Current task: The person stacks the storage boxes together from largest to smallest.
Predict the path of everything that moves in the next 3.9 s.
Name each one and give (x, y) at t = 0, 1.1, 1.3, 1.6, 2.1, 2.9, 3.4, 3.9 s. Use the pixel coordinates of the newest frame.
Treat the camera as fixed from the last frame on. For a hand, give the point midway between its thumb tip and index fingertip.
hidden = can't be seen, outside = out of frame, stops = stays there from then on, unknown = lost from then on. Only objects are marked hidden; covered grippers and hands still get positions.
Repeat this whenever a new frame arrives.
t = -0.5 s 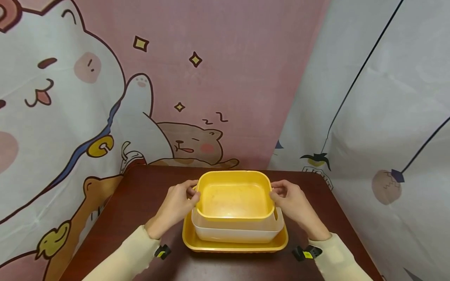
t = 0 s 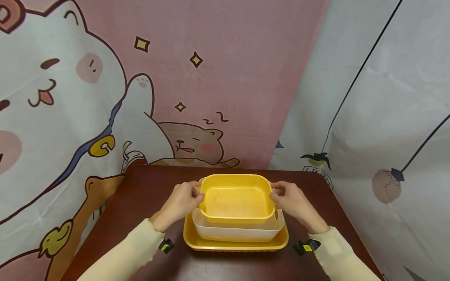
small yellow plastic tray: (237, 200) (235, 204) (236, 205) (236, 206) stops
left hand: (207, 191) (212, 194) (213, 195) (215, 195) (217, 198) (219, 199) (219, 197) (217, 193)
right hand: (275, 192) (268, 198) (267, 201) stops

